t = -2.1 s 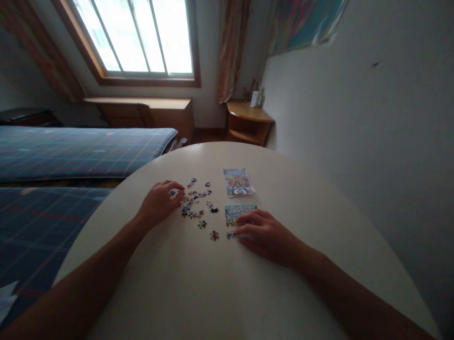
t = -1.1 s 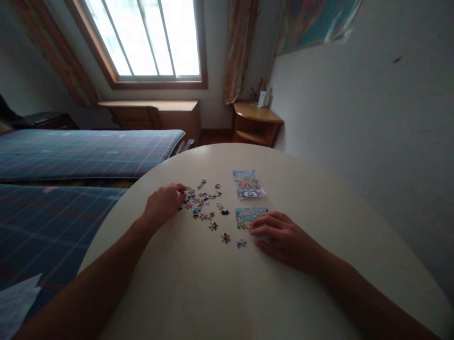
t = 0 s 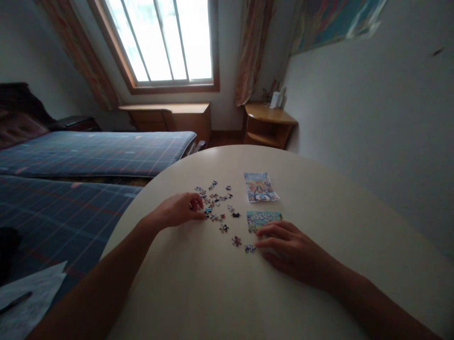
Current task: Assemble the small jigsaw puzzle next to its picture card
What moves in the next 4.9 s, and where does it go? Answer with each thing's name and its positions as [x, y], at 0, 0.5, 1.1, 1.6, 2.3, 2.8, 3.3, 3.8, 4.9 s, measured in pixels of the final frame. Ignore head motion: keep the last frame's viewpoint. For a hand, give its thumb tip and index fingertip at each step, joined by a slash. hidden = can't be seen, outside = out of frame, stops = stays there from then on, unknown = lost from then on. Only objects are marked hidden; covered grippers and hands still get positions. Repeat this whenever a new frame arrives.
small multicolored jigsaw piece: hidden hidden hidden [207, 215] [218, 219] [258, 244] [272, 241] [270, 245] [269, 244]
left hand: [203, 214]/[200, 210] [205, 218]/[205, 214] [209, 218]/[205, 217] [207, 217]/[205, 215] [218, 217]/[217, 219] [257, 244]/[250, 241] [255, 259]/[269, 243] [254, 263]/[270, 248] unknown
right hand: [266, 252]/[256, 248] [265, 255]/[256, 249] [286, 227]/[280, 222] [288, 227]/[281, 221] [278, 232]/[271, 226] [260, 252]/[256, 244] [277, 247]/[275, 241] [275, 250]/[273, 243] [276, 246]/[276, 246]

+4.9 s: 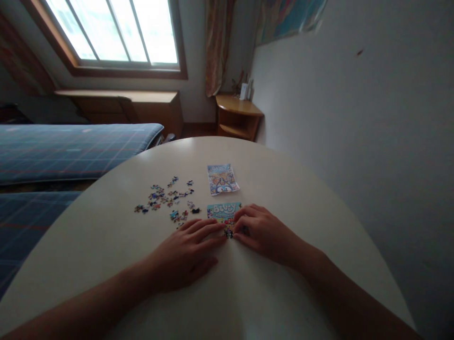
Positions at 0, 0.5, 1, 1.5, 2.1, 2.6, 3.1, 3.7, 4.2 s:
small multicolored jigsaw piece: [229, 233] [229, 235] [228, 234] [227, 232] [221, 231] [216, 232] [217, 230] [217, 233] [217, 234]
right hand: [235, 235]/[235, 235] [236, 240]/[235, 236] [232, 239]/[233, 234] [231, 233]/[233, 236] [227, 230]/[228, 234] [218, 237]/[215, 226] [221, 231]/[216, 227] [221, 230]/[220, 238] [224, 235]/[220, 236]

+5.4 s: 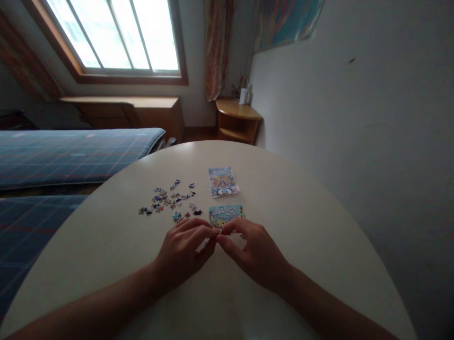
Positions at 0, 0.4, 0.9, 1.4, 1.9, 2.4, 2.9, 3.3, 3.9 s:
small multicolored jigsaw piece: [219, 233] [227, 230] [229, 235] [229, 235] stops
left hand: [215, 235]/[216, 237] [216, 237]/[219, 236] [211, 246]/[232, 234] [213, 247]/[231, 235] [213, 248]/[230, 239] [191, 217]/[198, 211] [161, 192]/[163, 188] [165, 194]/[167, 190] [158, 186]/[165, 181]
right hand: [218, 238]/[220, 237] [233, 232]/[231, 235] [235, 236]/[236, 238] [234, 238]/[236, 235] [237, 235]/[234, 236] [237, 231]/[230, 224] [237, 226]/[230, 221] [236, 225]/[230, 220] [244, 217]/[238, 210]

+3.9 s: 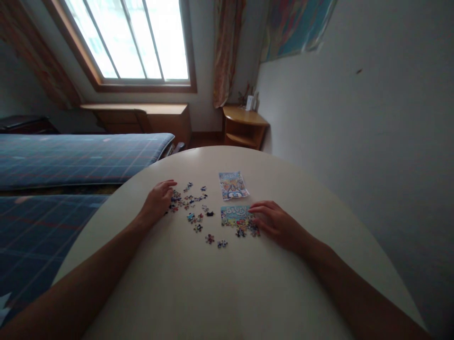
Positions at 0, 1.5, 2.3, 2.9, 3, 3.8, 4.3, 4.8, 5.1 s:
left hand: [172, 188]/[178, 184] [157, 208]/[157, 209] [161, 211]/[161, 209] [170, 199]/[171, 197] [169, 199]/[170, 199] [172, 195]/[175, 192] [175, 195]/[181, 192] [176, 195]/[177, 194] [178, 195]/[178, 194]

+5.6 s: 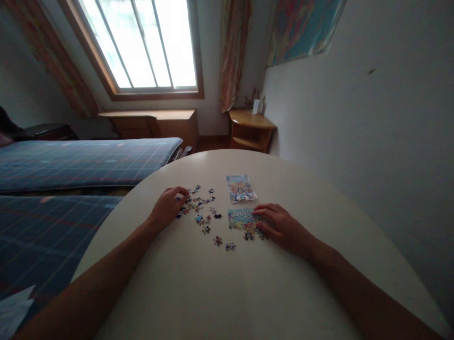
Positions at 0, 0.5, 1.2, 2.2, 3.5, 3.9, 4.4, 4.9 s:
small multicolored jigsaw piece: [187, 198] [232, 232] [248, 238] [250, 244] stops
left hand: [187, 196]/[188, 195] [230, 231]/[227, 231] [232, 255]/[248, 236] [228, 277]/[249, 242] [221, 237]/[230, 222] [185, 197]/[187, 195] [179, 198]/[180, 198] [186, 210]/[184, 211]
right hand: [258, 223]/[252, 216] [242, 241]/[237, 227] [253, 247]/[248, 236] [253, 248]/[253, 241] [256, 246]/[249, 239] [255, 236]/[249, 233] [259, 227]/[252, 219] [260, 227]/[253, 219]

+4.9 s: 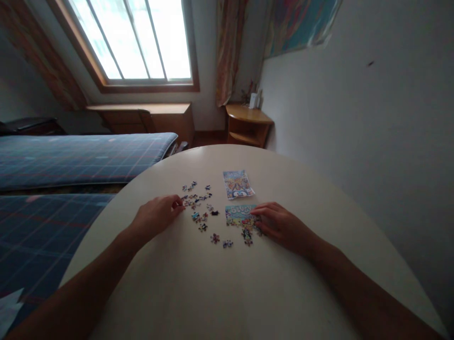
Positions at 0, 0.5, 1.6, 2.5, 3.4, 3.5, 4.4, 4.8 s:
left hand: [182, 207]/[180, 208] [174, 198]/[174, 199] [185, 196]/[185, 193] [186, 200]/[186, 196] [185, 203]/[186, 202] stops

